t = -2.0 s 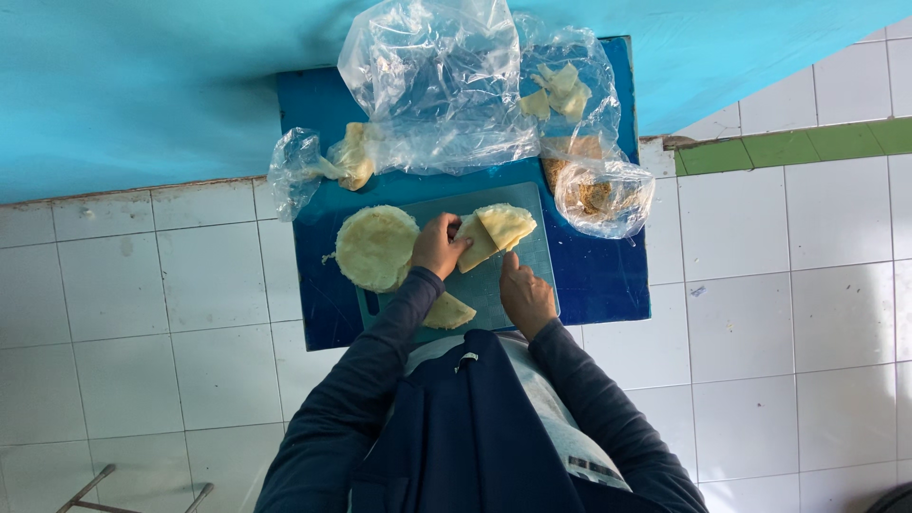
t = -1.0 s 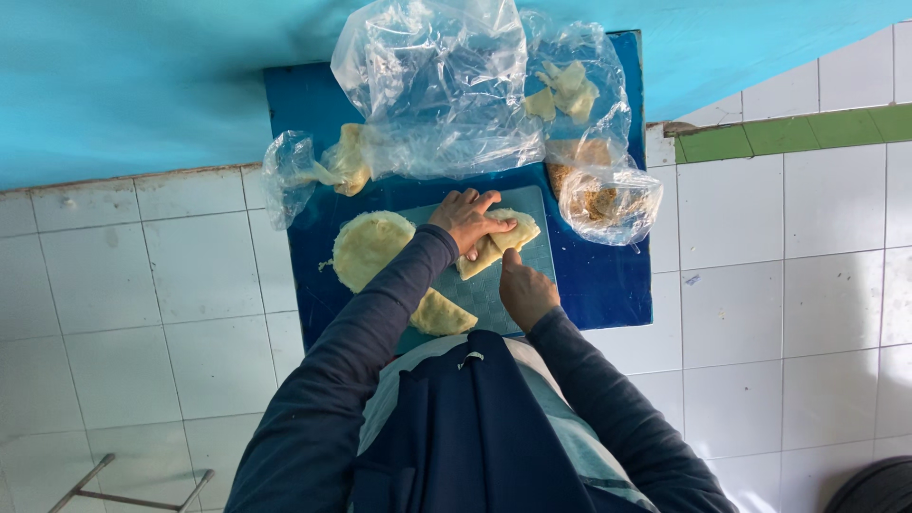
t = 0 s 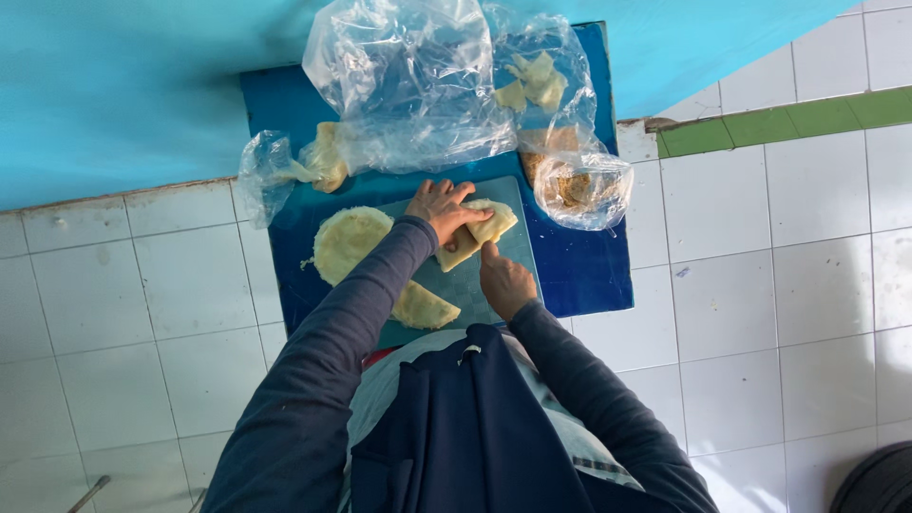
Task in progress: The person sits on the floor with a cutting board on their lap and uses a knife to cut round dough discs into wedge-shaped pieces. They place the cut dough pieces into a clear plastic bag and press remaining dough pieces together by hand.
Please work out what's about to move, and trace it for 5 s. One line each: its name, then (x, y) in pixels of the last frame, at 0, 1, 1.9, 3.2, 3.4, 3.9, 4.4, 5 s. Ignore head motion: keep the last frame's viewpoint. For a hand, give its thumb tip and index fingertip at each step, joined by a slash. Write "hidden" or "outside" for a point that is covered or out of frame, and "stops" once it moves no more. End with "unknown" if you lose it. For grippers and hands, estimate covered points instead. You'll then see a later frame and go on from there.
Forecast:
half-round dough stack, cut into wedges: (477, 232) (474, 225) (473, 213) (480, 222) (480, 224) (482, 226) (477, 223) (467, 227)
left hand: (451, 247)/(490, 213) (448, 242)/(491, 203) (444, 233)/(482, 192) (462, 224)/(449, 207) (464, 222)/(452, 207) (467, 229)/(450, 213) (462, 222)/(448, 208) (453, 227)/(437, 208)
right hand: (489, 263)/(492, 258) (485, 252)/(489, 248) (487, 252)/(490, 248) (491, 262)/(501, 260) (492, 261)/(501, 260) (492, 264)/(496, 260) (489, 260)/(493, 254) (503, 275)/(510, 273)

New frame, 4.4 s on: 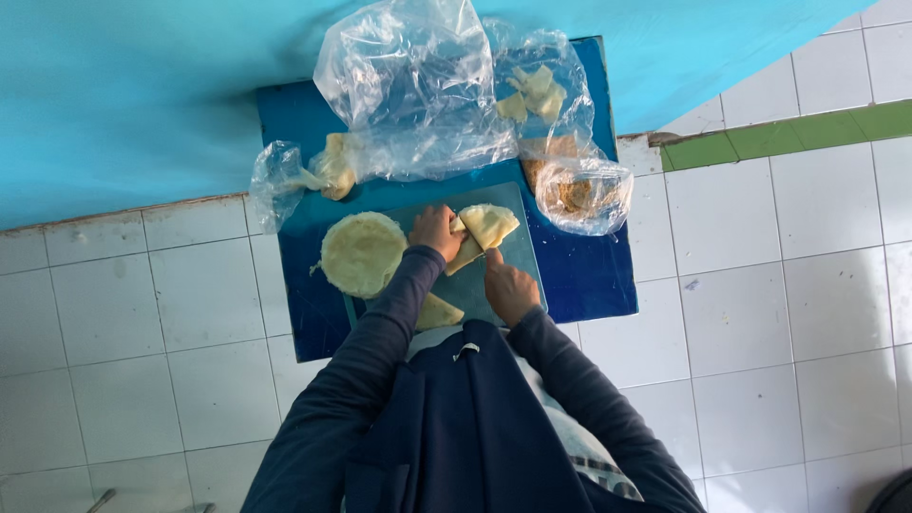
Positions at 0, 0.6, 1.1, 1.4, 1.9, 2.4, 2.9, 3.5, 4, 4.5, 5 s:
kitchen knife: (486, 252) (495, 266) (491, 294) (484, 291) stops
half-round dough stack, cut into wedges: (482, 234) (472, 238) (488, 238) (493, 233) (494, 228) (494, 231) (493, 246) (518, 256) (559, 216) (445, 243) (444, 166)
large clear plastic bag: (412, 93) (412, 93) (412, 93) (412, 93) (412, 93) (412, 93) (412, 93) (417, 94) (373, 135) (415, 140) (451, 150)
left hand: (467, 233)/(453, 219) (458, 237)/(442, 219) (501, 248)/(505, 225) (501, 234)/(510, 215) (499, 257)/(493, 196) (495, 257)/(492, 204) (437, 190)/(429, 137) (388, 135)/(394, 118) (369, 179)/(378, 166) (418, 182)/(428, 166) (452, 206)/(462, 182)
right hand: (494, 270)/(497, 264) (507, 285)/(515, 283) (504, 306)/(507, 296) (495, 299)/(492, 285) (502, 252)/(513, 224) (486, 242)/(495, 209) (498, 258)/(513, 236) (528, 263)/(522, 239) (568, 224)/(567, 186) (457, 245)/(441, 216) (454, 182)/(454, 162)

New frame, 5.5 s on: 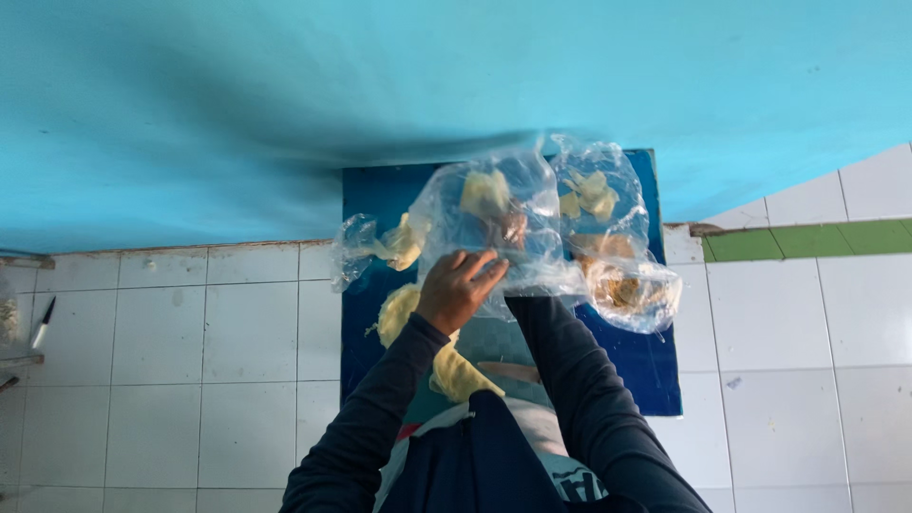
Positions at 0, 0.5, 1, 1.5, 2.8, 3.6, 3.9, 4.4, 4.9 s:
half-round dough stack, cut into wedges: (486, 195) (502, 180) (505, 179) (501, 177) (616, 326) (565, 252) (584, 217) (576, 174) (578, 182)
large clear plastic bag: (492, 225) (488, 220) (497, 223) (494, 221) (461, 219) stops
small clear plastic bag of dough pieces: (598, 192) (598, 192) (598, 192) (598, 192) (598, 192) (571, 208) (570, 227) (571, 213) (576, 209)
left hand: (487, 278)/(503, 263) (480, 283)/(488, 240) (446, 265)/(438, 226) (450, 268)/(445, 229) (504, 273)/(520, 239) (545, 229)/(550, 224) (552, 282)/(557, 276) (532, 285)/(535, 279) (540, 264)/(539, 254)
right hand: (486, 194)/(492, 182) (501, 188)/(506, 175) (506, 179)/(515, 167) (513, 169)/(515, 157) (627, 337)/(623, 303) (570, 255)/(567, 235) (586, 225)/(578, 212) (574, 171)/(582, 160) (566, 203)/(592, 181)

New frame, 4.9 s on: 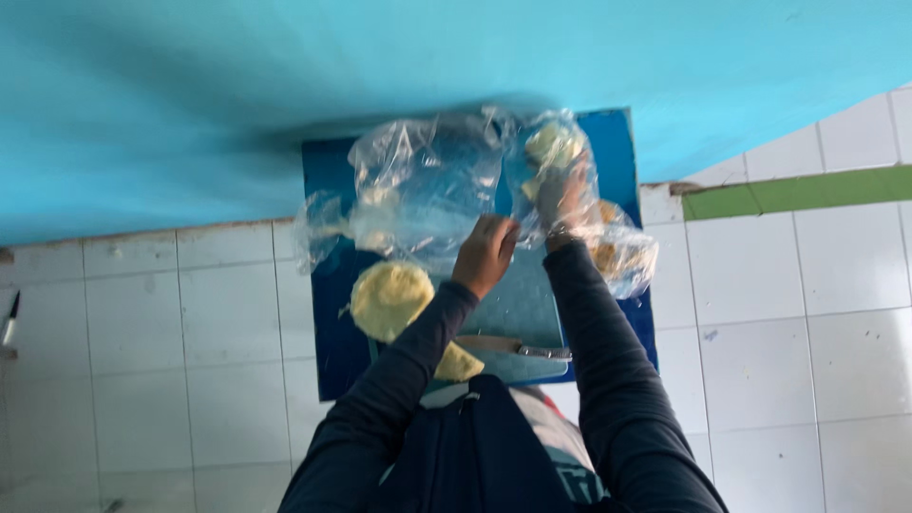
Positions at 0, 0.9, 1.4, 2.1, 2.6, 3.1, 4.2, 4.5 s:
kitchen knife: (514, 348) (515, 340) (563, 329) (539, 346) (521, 333) (518, 333) stops
half-round dough stack, cut into wedges: (456, 363) (454, 350) (463, 353) (506, 296) (510, 297) (508, 297) (513, 309) (517, 309)
left hand: (516, 233)/(515, 222) (437, 332)/(445, 321) (452, 354)/(457, 332) (495, 291)/(484, 271) (491, 303)/(486, 279) (493, 308)/(486, 282) (497, 313)/(526, 290) (492, 326)/(526, 295)
right hand: (543, 167)/(569, 143) (544, 356)/(545, 342) (569, 361)/(575, 352) (541, 358)/(548, 350) (524, 349)/(532, 342) (516, 351)/(529, 342) (512, 352)/(525, 356) (512, 351)/(525, 352)

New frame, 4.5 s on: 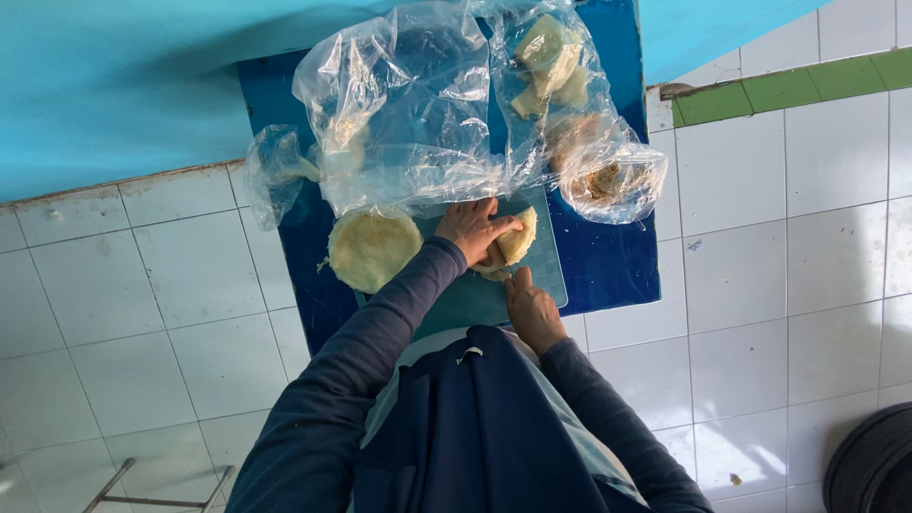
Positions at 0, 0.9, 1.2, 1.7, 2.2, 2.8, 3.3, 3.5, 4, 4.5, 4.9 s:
kitchen knife: (509, 271) (505, 261) (502, 262) (504, 265) (527, 295) (534, 265) (494, 276) (498, 264) stops
half-round dough stack, cut into wedges: (509, 239) (505, 231) (501, 229) (502, 223) (505, 223) (496, 224) (430, 247) (449, 241) (455, 232) (481, 245) (479, 260)
left hand: (483, 259)/(517, 224) (477, 242)/(508, 206) (471, 234)/(504, 203) (470, 235)/(505, 201) (477, 236)/(507, 201) (478, 241)/(469, 211) (431, 248)/(419, 232) (445, 237)/(439, 223) (455, 230)/(446, 211) (460, 222)/(476, 214) (462, 225)/(477, 227)
right hand: (506, 282)/(519, 282) (499, 274)/(515, 274) (494, 268)/(510, 268) (498, 276)/(513, 277) (530, 316)/(546, 318) (531, 269)/(539, 265) (500, 283)/(503, 271) (513, 242)/(504, 219) (518, 225)/(523, 202) (483, 261)/(489, 232) (479, 269)/(491, 224)

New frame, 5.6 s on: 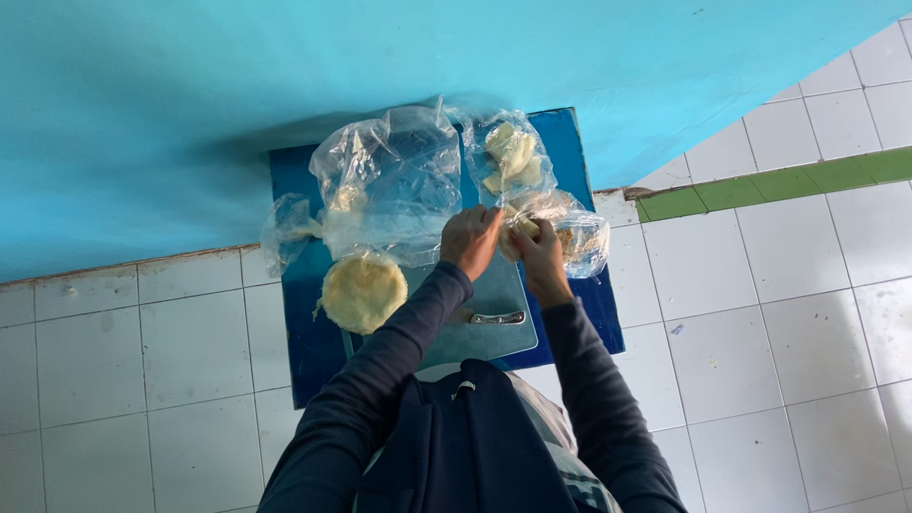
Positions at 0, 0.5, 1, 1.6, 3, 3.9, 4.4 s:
kitchen knife: (482, 318) (482, 318) (482, 318) (482, 318) (467, 313) (577, 303) (523, 325)
half-round dough stack, cut into wedges: (519, 237) (488, 151) (466, 150) stops
round stack of dough discs: (363, 292) (363, 292) (363, 292) (378, 294) (371, 288) (480, 312) (463, 312)
left hand: (497, 222)/(498, 214) (500, 243)/(497, 240) (496, 265)/(486, 243) (372, 290)/(341, 266) (365, 276)/(350, 265) (467, 305)/(461, 297) (442, 309)/(429, 297)
right hand: (513, 225)/(515, 210) (493, 147)/(483, 143) (469, 158)/(477, 149) (494, 296)/(492, 284) (494, 325)/(493, 314) (578, 333)/(585, 323) (534, 349)/(536, 340)

